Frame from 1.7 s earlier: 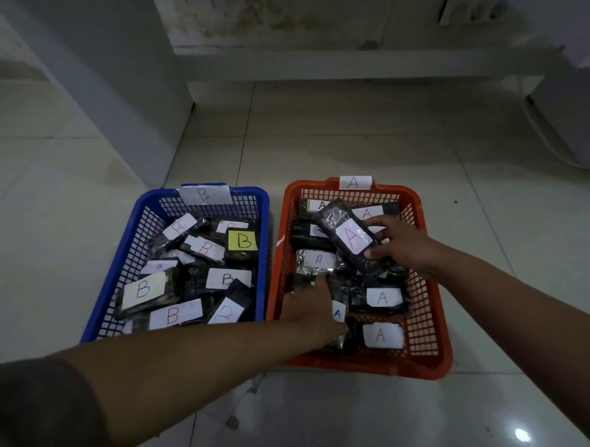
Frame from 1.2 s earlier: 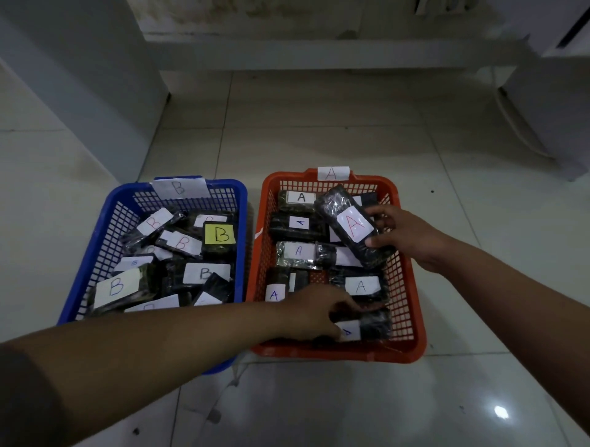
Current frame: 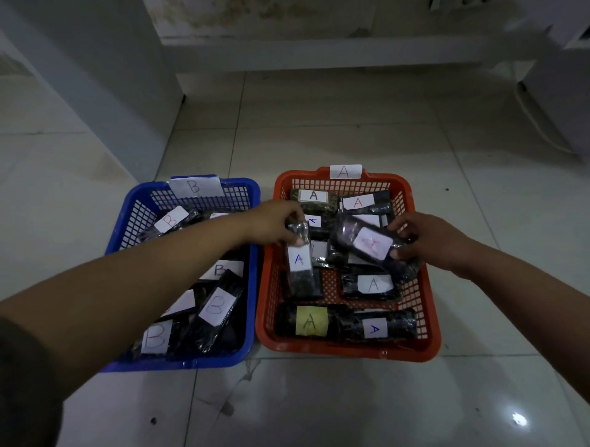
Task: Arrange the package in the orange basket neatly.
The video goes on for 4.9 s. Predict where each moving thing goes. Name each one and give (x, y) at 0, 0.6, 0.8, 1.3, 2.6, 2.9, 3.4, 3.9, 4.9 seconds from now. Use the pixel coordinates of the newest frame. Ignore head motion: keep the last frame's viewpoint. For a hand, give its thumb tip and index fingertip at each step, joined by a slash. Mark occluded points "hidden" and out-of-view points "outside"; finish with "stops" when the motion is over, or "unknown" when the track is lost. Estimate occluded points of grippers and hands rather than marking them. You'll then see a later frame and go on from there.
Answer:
large black package with red A label: (372, 245) (373, 230) (376, 226) (375, 225) (378, 222) (391, 207) (396, 209) (364, 220) (329, 266)
slim shiny package with blue A label: (300, 257) (311, 239) (318, 251) (304, 241) (328, 227) (321, 221) (342, 199) (338, 202) (338, 202)
left hand: (305, 242)/(307, 224) (315, 222)/(307, 198) (323, 239)/(316, 212) (305, 233)/(304, 216) (333, 237)/(332, 219) (313, 216)/(320, 207) (338, 193)/(342, 187) (302, 304)/(317, 264) (296, 243)/(303, 222)
right hand: (393, 256)/(387, 234) (386, 245)/(391, 222) (388, 242)/(395, 220) (387, 241)/(395, 218) (392, 236)/(399, 212) (403, 223)/(413, 203) (408, 227)/(418, 206) (373, 237)/(383, 212) (345, 274)/(338, 249)

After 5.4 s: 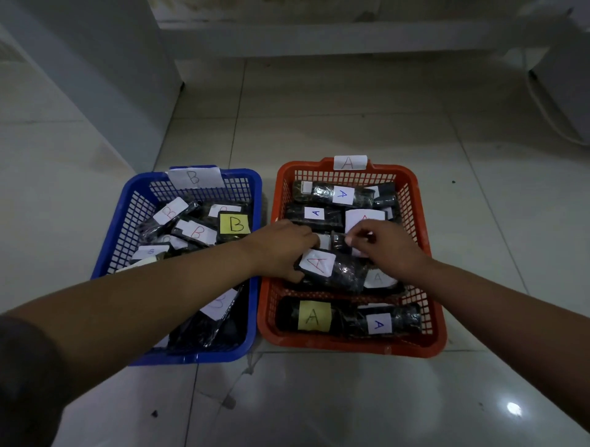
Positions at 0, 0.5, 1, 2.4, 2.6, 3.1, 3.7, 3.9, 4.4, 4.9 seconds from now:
large black package with red A label: (327, 267) (330, 244) (328, 232) (364, 248) stops
black package with faint A label: (368, 248) (368, 248) (374, 225) (370, 221) (375, 227) (368, 252) (370, 277) (370, 276) (366, 265) (372, 252)
left hand: (309, 272)/(321, 241) (309, 260)/(313, 232) (307, 249)/(311, 225) (332, 266)/(324, 242) (320, 291)/(323, 260) (308, 316)/(314, 295) (312, 323)/(314, 291) (314, 317)/(310, 291) (315, 294)/(321, 259) (321, 280)/(326, 266)
right hand: (347, 240)/(344, 238) (376, 240)/(374, 234) (375, 238)/(376, 223) (375, 232)/(376, 210) (375, 234)/(379, 222) (371, 260)/(370, 245) (372, 284)/(368, 265) (371, 283)/(369, 262) (368, 270)/(366, 253) (374, 256)/(373, 240)

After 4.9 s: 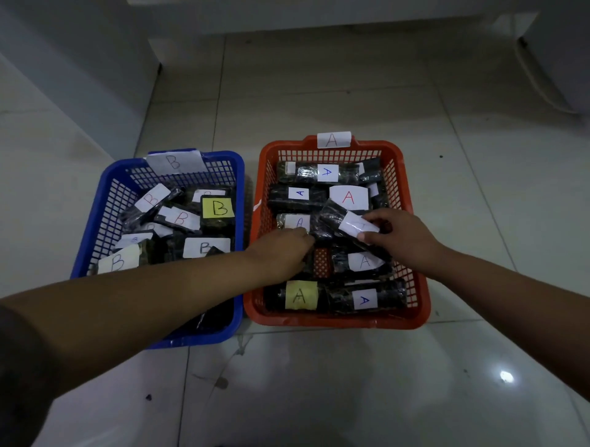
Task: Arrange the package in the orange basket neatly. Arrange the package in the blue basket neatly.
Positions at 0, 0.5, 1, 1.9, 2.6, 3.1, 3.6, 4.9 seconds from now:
black package with blue A label: (366, 299) (344, 271) (305, 247) (310, 258) (311, 265) (308, 270) stops
black package with faint A label: (356, 229) (371, 217) (367, 238) (359, 276) (359, 294) (360, 301) stops
left hand: (307, 260)/(312, 246) (324, 280)/(329, 258) (289, 254)/(292, 233) (297, 263)/(315, 242) (298, 269)/(317, 248) (273, 225)/(282, 206) (268, 230)/(277, 200) (104, 211)/(105, 198)
right hand: (359, 233)/(358, 217) (377, 220)/(374, 205) (374, 245)/(368, 227) (363, 291)/(356, 268) (362, 301)/(353, 284) (393, 218)/(397, 199) (404, 217)/(408, 200) (205, 222)/(206, 183)

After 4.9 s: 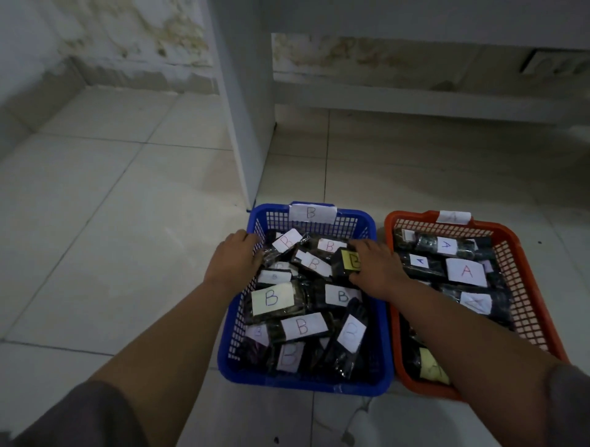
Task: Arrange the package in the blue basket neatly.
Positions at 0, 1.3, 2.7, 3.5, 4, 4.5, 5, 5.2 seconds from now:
long black package with red B label: (285, 243) (266, 224) (290, 232) stops
black package with red B label: (313, 264) (309, 262) (319, 233) (326, 234) stops
black package with bright yellow B label: (349, 262) (349, 262) (349, 262) (349, 268) (350, 243) (339, 279) (343, 239) (345, 252)
small black package with blue B label: (275, 277) (275, 277) (275, 277) (276, 264) (285, 265) (302, 263) (316, 263) (317, 271)
left hand: (263, 249)/(259, 236) (266, 243)/(258, 224) (265, 246)/(273, 230) (272, 266)/(274, 252) (279, 256)/(285, 252) (295, 251)/(300, 248) (308, 255)/(311, 249) (310, 264)/(304, 254)
right hand: (349, 274)/(349, 238) (306, 261)/(312, 251) (327, 238)/(324, 227) (346, 287)/(335, 243) (342, 260)/(342, 224) (338, 301)/(319, 236) (342, 252)/(319, 227) (340, 272)/(322, 250)

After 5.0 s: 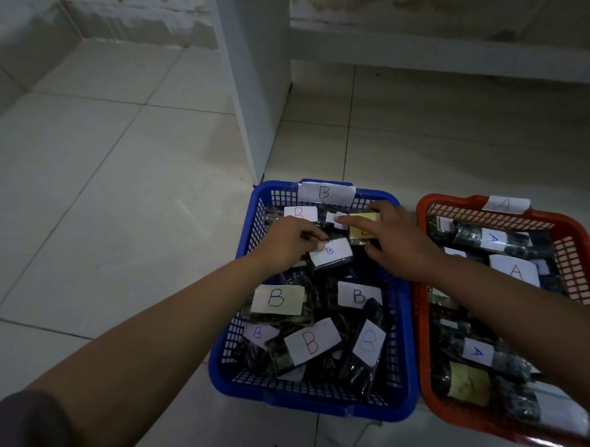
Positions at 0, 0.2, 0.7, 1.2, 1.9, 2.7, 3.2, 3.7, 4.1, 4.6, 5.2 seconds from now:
black package with bright yellow B label: (365, 227) (366, 242) (375, 232) (382, 221) (378, 232) (351, 321) (342, 320) stops
small black package with blue B label: (331, 253) (331, 264) (343, 236) (349, 212) (344, 227) (311, 342) (300, 371) stops
dark package with pale yellow B label: (278, 302) (278, 302) (278, 302) (278, 302) (275, 283) (278, 302) (280, 326) stops
wide shiny black package with red B label: (290, 255) (290, 255) (290, 255) (301, 259) (297, 257) (296, 262) (293, 265) (290, 266) (351, 244) (309, 247) (296, 255)
slim dark package with red B label: hidden hidden hidden hidden hidden hidden hidden hidden (303, 267) (265, 233) (252, 226)
left hand: (321, 244)/(326, 236) (324, 255)/(317, 243) (289, 256)/(294, 240) (300, 269)/(289, 265) (278, 246)/(273, 240) (286, 302)/(295, 285) (274, 269)/(278, 264) (264, 236)/(274, 227) (293, 271)/(306, 251) (275, 245)/(273, 226) (265, 223)/(261, 212)
right hand: (363, 242)/(337, 212) (359, 266)/(338, 238) (346, 255)/(350, 222) (352, 233)/(363, 201) (347, 248)/(356, 213) (331, 359)/(311, 298) (307, 253)/(306, 232) (295, 257)/(299, 244) (362, 237)/(362, 233) (321, 243)/(330, 232) (308, 248)/(316, 248)

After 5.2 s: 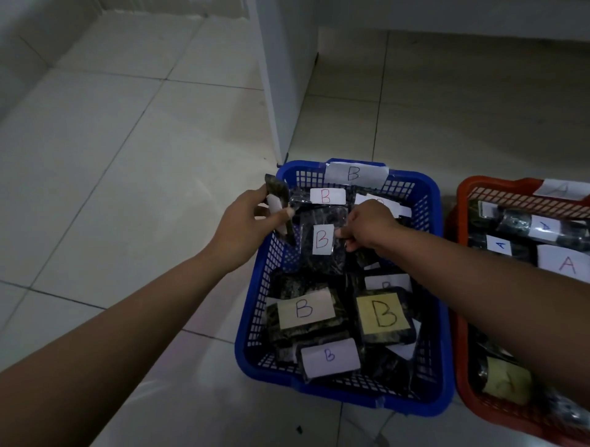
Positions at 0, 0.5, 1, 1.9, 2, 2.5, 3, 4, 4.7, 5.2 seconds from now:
black package with bright yellow B label: (383, 315) (383, 315) (383, 315) (383, 315) (383, 315) (383, 315) (383, 315) (383, 315) (375, 314) (379, 327)
wide shiny black package with red B label: (323, 239) (308, 261) (315, 251) (315, 257) stops
slim dark package with red B label: (279, 207) (296, 214) (290, 213) (348, 234) (339, 235) (324, 238) (323, 232) stops
left hand: (293, 205)/(289, 193) (307, 221)/(296, 200) (301, 216)/(291, 200) (318, 274)/(319, 219) (318, 258)/(313, 216) (309, 257)/(314, 243) (292, 251)/(304, 247) (270, 286)/(294, 263) (285, 287)/(301, 271) (323, 344)/(321, 306)
right hand: (335, 232)/(343, 232) (324, 250)/(333, 254) (323, 261)/(344, 251) (371, 248)/(369, 231) (362, 249)/(356, 233) (372, 250)/(376, 238) (362, 257)/(359, 259) (330, 277)/(314, 254) (347, 295)/(333, 275) (373, 350)/(350, 291)

